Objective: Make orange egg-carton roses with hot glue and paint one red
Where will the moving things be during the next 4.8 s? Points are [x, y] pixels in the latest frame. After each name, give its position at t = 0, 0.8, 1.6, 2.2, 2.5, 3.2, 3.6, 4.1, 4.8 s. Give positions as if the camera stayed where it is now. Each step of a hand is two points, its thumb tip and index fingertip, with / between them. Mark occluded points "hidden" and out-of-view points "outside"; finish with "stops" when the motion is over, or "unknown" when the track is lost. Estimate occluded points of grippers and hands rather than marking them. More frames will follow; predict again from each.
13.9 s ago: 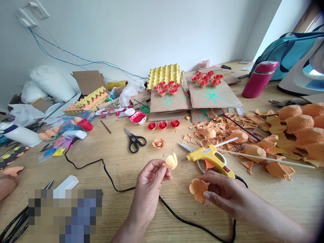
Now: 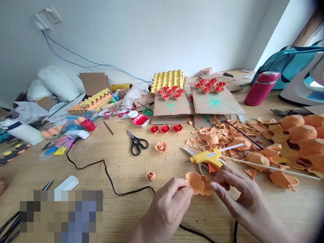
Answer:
orange egg-carton petal cup: [195, 182] [215, 175] [205, 190] [204, 191] stops
orange egg-carton petal cup: [207, 187] [204, 186] [195, 189] [195, 190] stops
left hand: [186, 194]/[199, 194] [212, 203]/[204, 176] [204, 202]/[202, 180] [208, 206]/[205, 180] [206, 206]/[205, 180] [207, 208]/[205, 182] [204, 206]/[205, 180] [202, 204]/[204, 181] [205, 205]/[204, 181]
right hand: [211, 182]/[220, 196] [222, 172]/[229, 189] [212, 185]/[220, 205] [210, 186]/[219, 204] [209, 186]/[221, 206] [210, 186]/[218, 205] [209, 186]/[218, 205] [208, 185]/[221, 206] [210, 186]/[221, 206]

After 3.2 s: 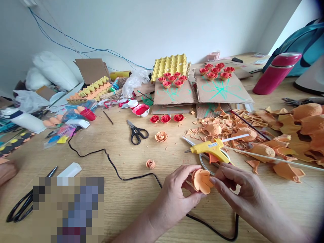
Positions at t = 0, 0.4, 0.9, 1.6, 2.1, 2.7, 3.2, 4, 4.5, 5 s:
orange egg-carton petal cup: [204, 181] [204, 181] [203, 181] [203, 182] [203, 182] [205, 181] [207, 185] [208, 188] [205, 183] [195, 189]
orange egg-carton petal cup: [194, 180] [194, 180] [194, 179] [195, 180] [196, 181] [197, 180] [200, 183] [201, 188] [199, 184] [192, 186]
left hand: [205, 195]/[205, 171] [202, 194]/[204, 170] [200, 192]/[203, 171] [203, 193]/[203, 171] [204, 194]/[205, 173] [213, 200]/[203, 172] [216, 201]/[207, 174] [217, 207]/[210, 173] [211, 193]/[208, 171] [200, 180]/[203, 181]
right hand: [209, 176]/[217, 193] [208, 175]/[217, 193] [208, 175]/[219, 195] [209, 176]/[219, 194] [209, 178]/[219, 195] [211, 177]/[222, 195] [214, 172]/[220, 187] [215, 176]/[220, 189] [214, 173]/[218, 185] [209, 181]/[209, 191]

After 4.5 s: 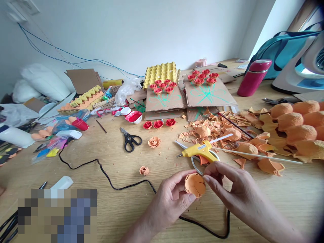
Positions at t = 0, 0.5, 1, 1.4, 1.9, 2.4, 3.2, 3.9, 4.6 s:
orange egg-carton petal cup: [195, 185] [188, 191] [189, 194] [188, 193] [188, 191] [187, 192] [210, 172] [187, 186] [188, 191]
orange egg-carton petal cup: [189, 186] [184, 189] [186, 192] [185, 191] [185, 188] [185, 191] [204, 171] [184, 183] [185, 187]
left hand: [199, 195]/[198, 173] [191, 182]/[195, 183] [189, 193]/[195, 189] [186, 192]/[193, 190] [185, 189]/[193, 189] [184, 193]/[193, 198] [161, 166]/[164, 181] [183, 184]/[192, 179] [182, 189]/[192, 191]
right hand: [203, 175]/[207, 186] [199, 183]/[200, 193] [197, 186]/[198, 195] [196, 192]/[196, 196] [195, 192]/[196, 195] [194, 193]/[195, 196] [212, 164]/[211, 168] [195, 191]/[192, 189] [196, 192]/[192, 199]

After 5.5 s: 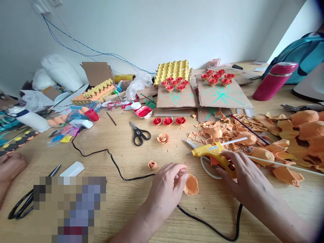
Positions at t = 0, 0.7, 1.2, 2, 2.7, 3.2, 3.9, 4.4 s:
orange egg-carton petal cup: [190, 184] [187, 180] [191, 184] [200, 195] [201, 196] [199, 192] [194, 186] [196, 187]
orange egg-carton petal cup: [190, 189] [187, 184] [190, 188] [198, 199] [199, 200] [197, 196] [194, 191] [195, 191]
yellow hot glue gun: [213, 151] [217, 146] [209, 154] [208, 156] [208, 156] [208, 156] [220, 143] [229, 145]
left hand: [184, 175]/[188, 172] [194, 193]/[189, 171] [194, 196]/[194, 174] [201, 206]/[205, 184] [199, 205]/[205, 186] [204, 206]/[203, 184] [169, 165]/[173, 161] [200, 201]/[200, 180]
right hand: [217, 166]/[220, 157] [223, 161]/[225, 167] [217, 162]/[215, 158] [207, 183]/[213, 198] [207, 183]/[217, 201] [217, 166]/[217, 162] [226, 158]/[224, 158] [238, 163]/[221, 162]

